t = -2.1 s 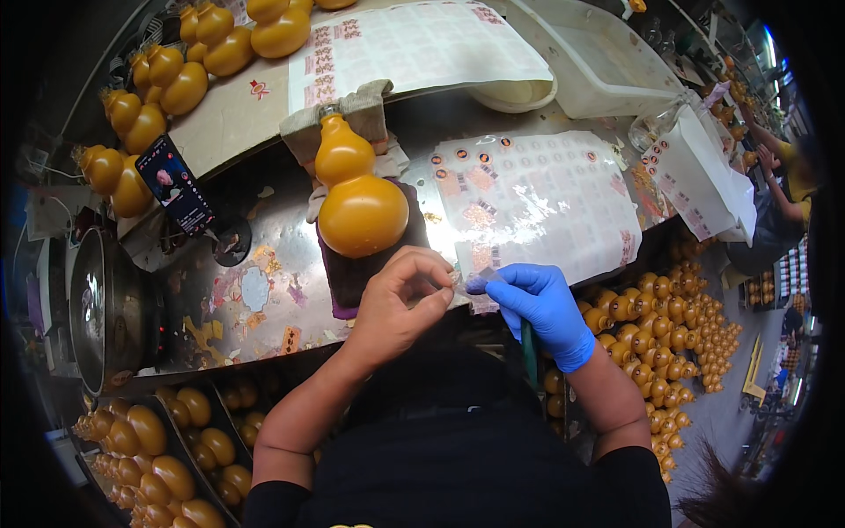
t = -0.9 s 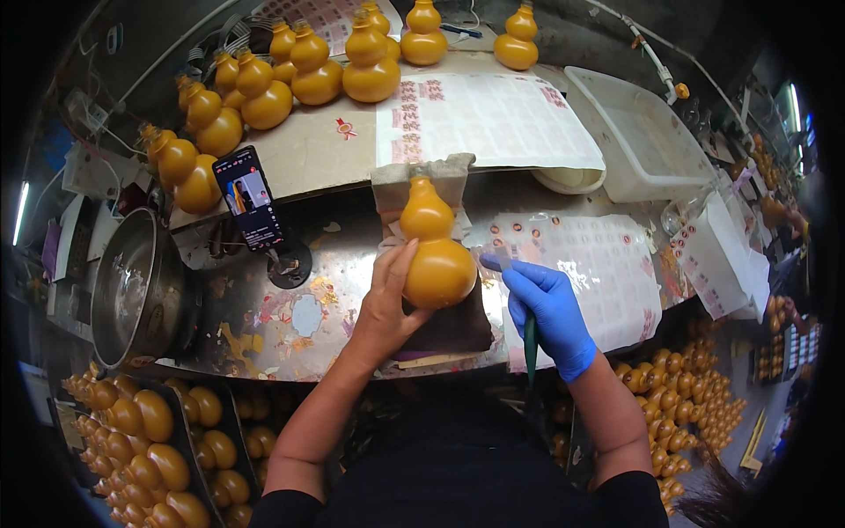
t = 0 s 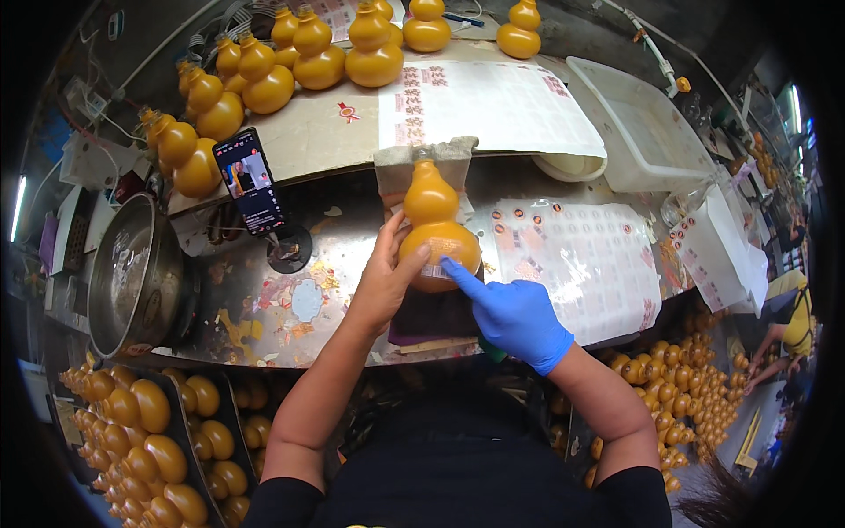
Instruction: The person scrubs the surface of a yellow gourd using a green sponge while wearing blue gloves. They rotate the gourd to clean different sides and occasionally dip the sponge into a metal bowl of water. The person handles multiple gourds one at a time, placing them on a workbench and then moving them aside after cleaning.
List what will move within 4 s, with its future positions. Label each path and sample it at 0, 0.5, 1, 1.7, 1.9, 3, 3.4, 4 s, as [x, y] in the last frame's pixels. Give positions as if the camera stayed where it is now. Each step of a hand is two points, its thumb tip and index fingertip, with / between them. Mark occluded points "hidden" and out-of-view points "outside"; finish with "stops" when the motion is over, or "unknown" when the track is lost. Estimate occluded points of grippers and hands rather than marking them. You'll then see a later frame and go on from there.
flat green scraper pad: [491, 347] [501, 314] [503, 318] [498, 318] [498, 315] [495, 319] [494, 301] [480, 280]
left hand: [428, 245]/[408, 211] [438, 265]/[411, 220] [440, 275]/[414, 222] [426, 251]/[411, 221] [419, 249]/[409, 219] [440, 270]/[412, 219] stops
right hand: [483, 296]/[457, 253] [454, 253]/[459, 232] [458, 268]/[460, 231] [455, 265]/[457, 237] [458, 261]/[457, 236] [453, 268]/[456, 234] [474, 255]/[463, 245] [475, 290]/[489, 265]

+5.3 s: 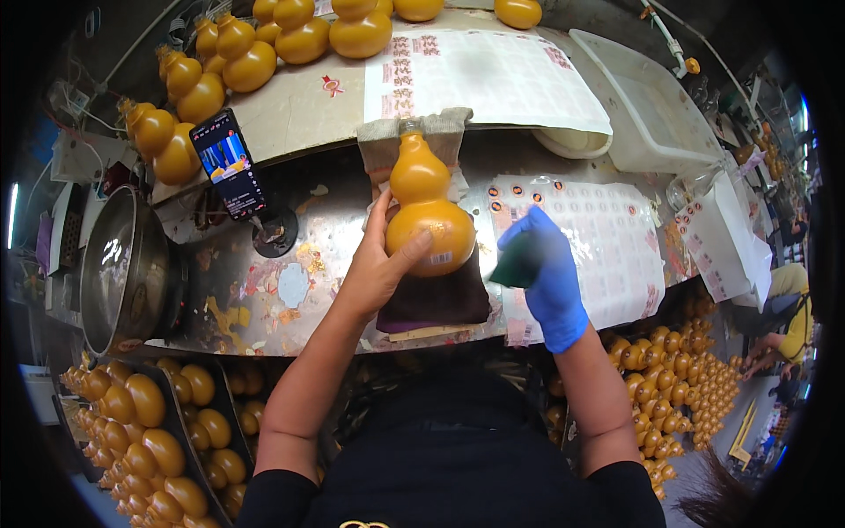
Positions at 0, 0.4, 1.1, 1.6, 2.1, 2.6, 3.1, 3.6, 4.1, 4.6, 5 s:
flat green scraper pad: [516, 261] [488, 279] [499, 282] [500, 264] [497, 283] [494, 281] [487, 283] [486, 296] [486, 289] [483, 289] [492, 240]
left hand: [427, 233]/[396, 191] [417, 226]/[399, 193] [415, 222]/[397, 190] [419, 222]/[400, 188] [408, 222]/[397, 194] [411, 222]/[403, 194] [405, 211]/[401, 190] [405, 232]/[392, 199] [407, 218]/[399, 196] [419, 234]/[400, 198] [408, 236]/[390, 198]
right hand: [510, 226]/[499, 231] [442, 227]/[449, 212] [454, 231]/[447, 214] [437, 218]/[450, 227] [448, 226]/[443, 228] [451, 217]/[444, 224] [453, 212]/[446, 219] [460, 226]/[453, 215] [452, 222]/[443, 221] [450, 220]/[445, 217] [506, 228]/[488, 222]

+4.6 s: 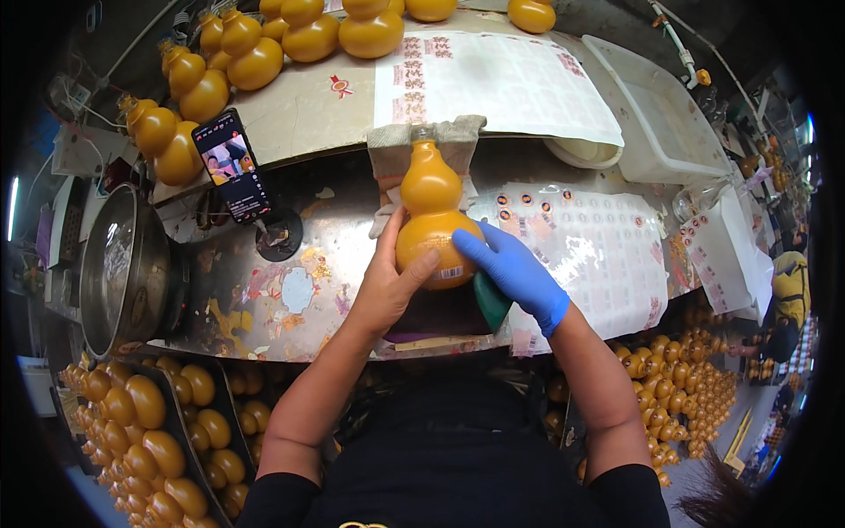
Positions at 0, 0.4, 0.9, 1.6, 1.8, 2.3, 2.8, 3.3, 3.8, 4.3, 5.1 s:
flat green scraper pad: [491, 301] [504, 254] [499, 278] [449, 225] [446, 211] [456, 197] [497, 214] [419, 296] [458, 274] [564, 215] [564, 171]
left hand: [430, 246]/[410, 206] [418, 248]/[399, 205] [402, 238]/[404, 201] [404, 241]/[406, 206] unknown
right hand: [461, 231]/[455, 226] [518, 242]/[500, 234] [483, 285]/[494, 271] [458, 225]/[442, 194] [450, 208]/[436, 178] [461, 203]/[454, 172] [494, 228]/[506, 201] [435, 326]/[410, 318] [467, 308]/[451, 303] [548, 163]/[528, 176] [538, 123]/[510, 105]

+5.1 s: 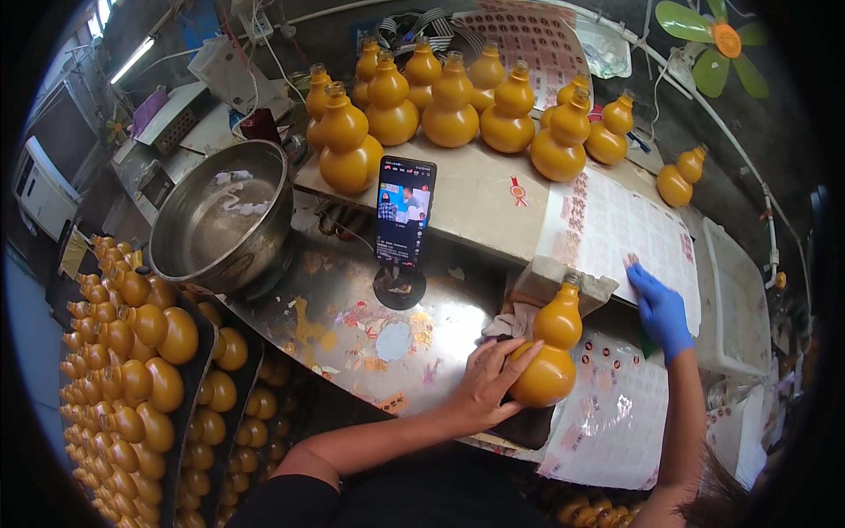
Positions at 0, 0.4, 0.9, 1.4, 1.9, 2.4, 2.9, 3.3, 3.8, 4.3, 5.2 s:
flat green scraper pad: [647, 343] [621, 377] [625, 372] [623, 425] [609, 434] [563, 431] [555, 432] stops
decal with Chinese characters: [631, 261] [635, 304] [642, 320] [613, 365] [605, 370] [541, 367] [538, 362] stops
left hand: [524, 401]/[542, 346] [510, 393]/[519, 330] [512, 397]/[532, 337] [518, 393]/[533, 337] [518, 394]/[531, 337] [533, 381]/[524, 319] [530, 375]/[523, 325] stops
right hand: [647, 295]/[634, 272] [648, 334]/[636, 330] [648, 334]/[644, 335] [630, 378]/[631, 379] [615, 384]/[616, 384] [562, 378]/[566, 372] [553, 378]/[553, 352] [547, 384]/[553, 354] [550, 380]/[553, 355] [553, 378]/[551, 359] [560, 375]/[551, 363]

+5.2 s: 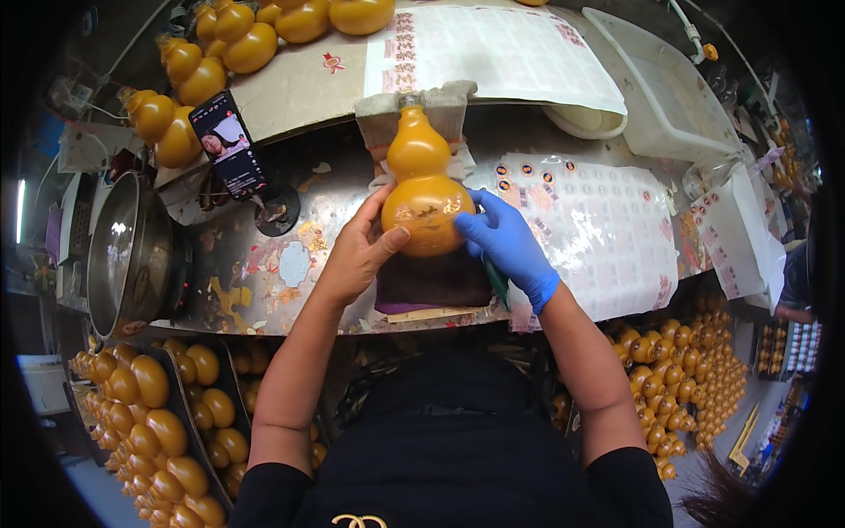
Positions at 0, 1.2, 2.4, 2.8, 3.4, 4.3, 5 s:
flat green scraper pad: [496, 280] [492, 248] [496, 268] [499, 257] [496, 268] [496, 267] [499, 259]
left hand: [410, 228]/[396, 184] [397, 209]/[393, 178] [416, 216]/[399, 181] [399, 211]/[400, 187] [403, 203]/[407, 186] [396, 207]/[403, 189] [400, 194]/[413, 187]
right hand: [461, 211]/[456, 204] [489, 245]/[502, 236] [454, 202]/[453, 194] [458, 201]/[449, 202] [452, 200]/[446, 205] [457, 200]/[448, 202] [451, 191]/[446, 207]

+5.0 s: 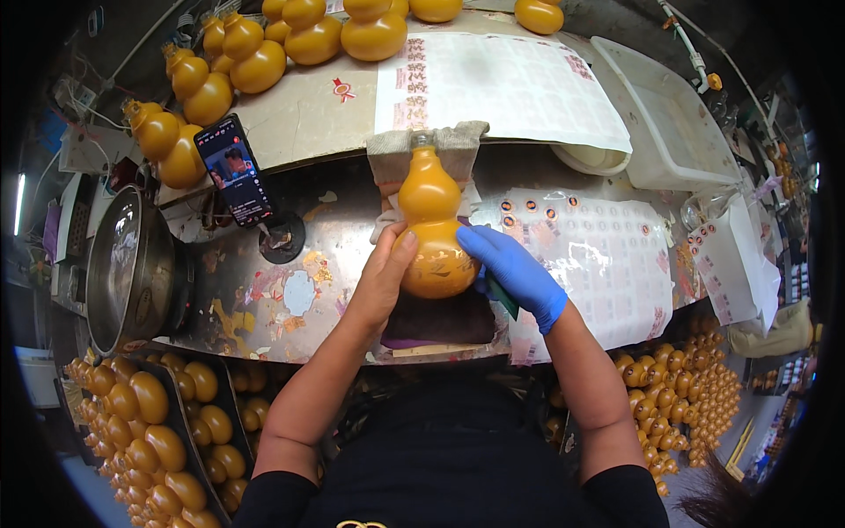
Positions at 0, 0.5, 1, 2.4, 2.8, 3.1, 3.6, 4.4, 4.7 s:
flat green scraper pad: [503, 298] [539, 266] [554, 282] [492, 269] [508, 261] [419, 289] [446, 229] [454, 200] [471, 231]
decal with Chinese characters: [437, 257] [441, 254] [455, 260] [434, 260] [441, 258] [445, 253] [447, 267] stops
left hand: [409, 234]/[420, 223] [395, 239]/[405, 216] [417, 247]/[412, 219] [391, 239]/[409, 223] [391, 234]/[408, 221] [397, 228]/[418, 217] [417, 265]/[416, 225] [400, 249]/[409, 221] [402, 235]/[417, 221]
right hand: [460, 233]/[452, 244] [551, 212]/[515, 224] [589, 225]/[554, 248] [498, 265]/[513, 232] [501, 264]/[520, 236] [423, 325]/[396, 303] [457, 231]/[447, 194] [464, 211]/[461, 173] [475, 235]/[481, 201]

